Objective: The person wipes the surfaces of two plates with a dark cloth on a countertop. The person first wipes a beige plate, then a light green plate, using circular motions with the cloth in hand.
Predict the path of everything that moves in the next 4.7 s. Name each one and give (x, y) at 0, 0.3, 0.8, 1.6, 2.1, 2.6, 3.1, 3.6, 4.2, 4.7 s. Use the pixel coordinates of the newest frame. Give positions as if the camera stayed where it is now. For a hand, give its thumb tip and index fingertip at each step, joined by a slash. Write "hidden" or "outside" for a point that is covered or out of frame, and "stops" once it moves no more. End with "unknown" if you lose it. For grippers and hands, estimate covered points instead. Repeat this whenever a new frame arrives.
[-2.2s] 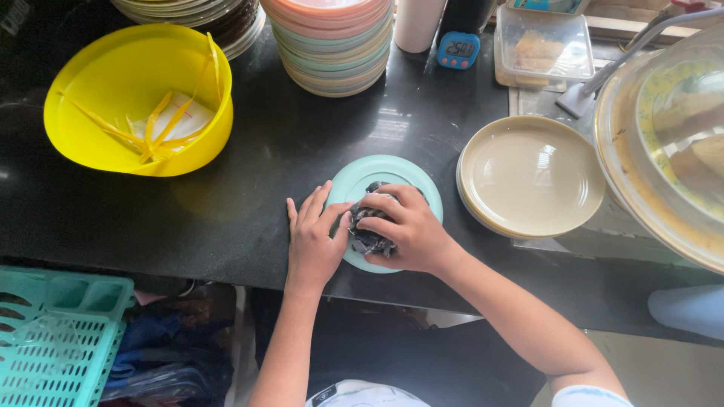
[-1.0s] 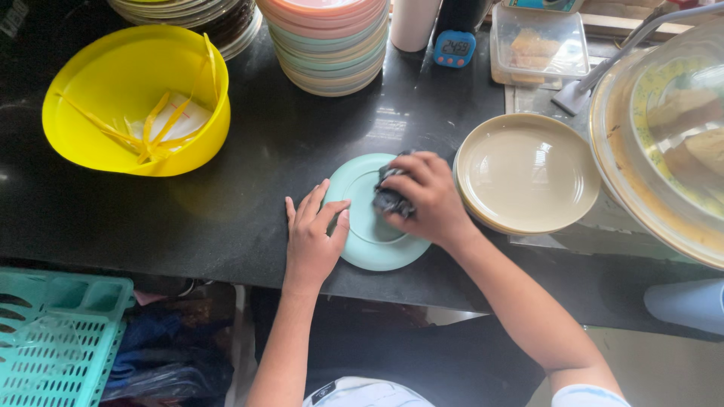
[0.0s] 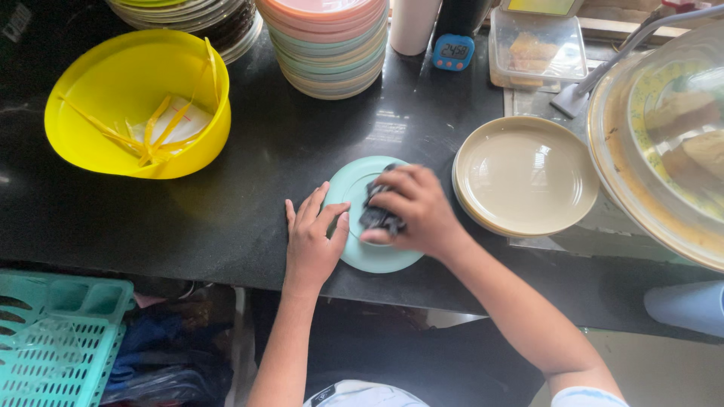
dark checkered cloth: (385, 208) (395, 192) (390, 188) (381, 200) (391, 189) (397, 177) (388, 186) (374, 204) (385, 190) (399, 173)
right hand: (369, 234)/(376, 201) (378, 210)/(388, 187) (388, 208)/(368, 194) (367, 223)/(377, 208) (385, 206)/(376, 184) (386, 207)/(382, 164) (384, 221)/(374, 175) (374, 232)/(362, 193) (375, 216)/(367, 181) (382, 201)/(379, 167)

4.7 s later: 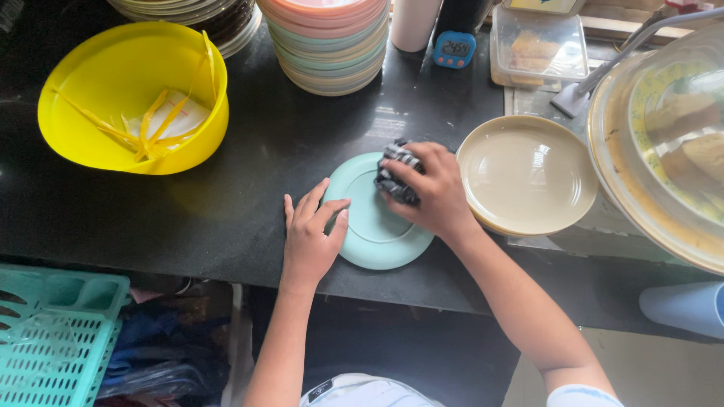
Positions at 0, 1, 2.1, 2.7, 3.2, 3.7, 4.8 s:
light green plate: (379, 210) (379, 210) (379, 210) (379, 210) (379, 210) (379, 210) (402, 218)
dark checkered cloth: (399, 173) (382, 193) (397, 176) (376, 186) (351, 212) (360, 212) (284, 181)
left hand: (345, 215)/(347, 204) (345, 215)/(347, 203) (346, 215)/(348, 204) (341, 214)/(338, 188) (334, 214)/(326, 179) (372, 252)/(333, 186) (366, 229)/(336, 194)
right hand: (382, 200)/(379, 167) (371, 220)/(369, 187) (380, 201)/(380, 164) (366, 225)/(365, 175) (364, 239)/(345, 194) (365, 257)/(382, 187) (418, 246)/(437, 210)

